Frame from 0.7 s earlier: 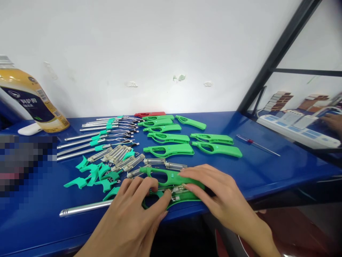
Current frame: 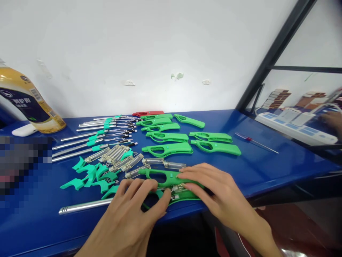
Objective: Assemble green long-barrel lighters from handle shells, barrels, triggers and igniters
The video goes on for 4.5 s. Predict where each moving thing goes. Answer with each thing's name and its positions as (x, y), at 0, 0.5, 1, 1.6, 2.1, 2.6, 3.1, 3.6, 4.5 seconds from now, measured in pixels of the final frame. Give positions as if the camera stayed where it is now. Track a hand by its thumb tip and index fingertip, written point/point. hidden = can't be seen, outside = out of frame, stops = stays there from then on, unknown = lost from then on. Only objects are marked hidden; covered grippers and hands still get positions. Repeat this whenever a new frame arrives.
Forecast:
green lighter body with metal barrel: (173, 197) (173, 196) (172, 196) (173, 196) (171, 196) (166, 197) (154, 202) stops
green handle shell cover half: (172, 178) (172, 177) (171, 178) (172, 178) (171, 178) (173, 175) (167, 195) stops
left hand: (145, 206)/(170, 193) (151, 203)/(170, 192) (151, 204)/(171, 189) (149, 202)/(171, 191) (154, 205)/(167, 194) (134, 209)/(152, 200) (124, 201)/(143, 188) (118, 201)/(146, 189) (115, 216)/(143, 189)
right hand: (186, 185)/(178, 179) (188, 186)/(176, 179) (187, 191)/(174, 179) (188, 191)/(174, 178) (193, 184)/(176, 179) (201, 182)/(186, 175) (190, 198)/(174, 191) (192, 199)/(174, 192) (187, 201)/(173, 191)

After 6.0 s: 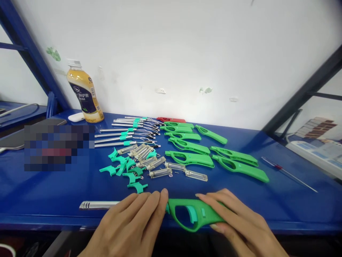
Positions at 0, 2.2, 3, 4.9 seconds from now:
green lighter body with metal barrel: (184, 215) (179, 204) hidden (177, 206)
green handle shell cover half: (200, 213) (189, 203) hidden (188, 206)
thin screwdriver with dark handle: (284, 171) hidden (187, 174) (236, 208)
left hand: (152, 222)/(166, 199) (162, 220)/(181, 206) unknown
right hand: (214, 221)/(200, 198) (273, 157)/(264, 155) (185, 171)/(179, 172) (210, 195)/(209, 204)

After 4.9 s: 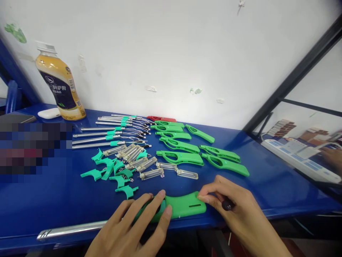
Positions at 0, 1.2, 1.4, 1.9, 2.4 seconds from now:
thin screwdriver with dark handle: (224, 203) (211, 183) (208, 182) stops
right hand: (201, 194)/(200, 202) (246, 139)/(252, 177) (236, 138)/(242, 174) (232, 137)/(238, 171) (233, 140)/(238, 174)

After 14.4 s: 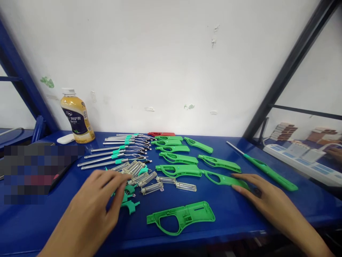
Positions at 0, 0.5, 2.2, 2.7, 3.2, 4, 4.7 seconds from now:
thin screwdriver with dark handle: (254, 190) (259, 189) (222, 221) (222, 221) (222, 222) (222, 221) hidden
metal barrel with teal collar and wires: (111, 163) hidden (135, 222) (135, 227) (135, 223) (140, 220) (144, 228)
left hand: (126, 182)/(131, 176) (117, 162)/(116, 155) (110, 234)/(131, 214) (128, 232)/(137, 221) (128, 235)/(141, 208) (123, 236)/(147, 215) unknown
right hand: (234, 185)/(232, 176) (241, 180)/(236, 176) (198, 219)/(190, 205) (198, 217)/(190, 205) (198, 219)/(190, 207) (198, 218)/(190, 206) (196, 217)/(190, 214)

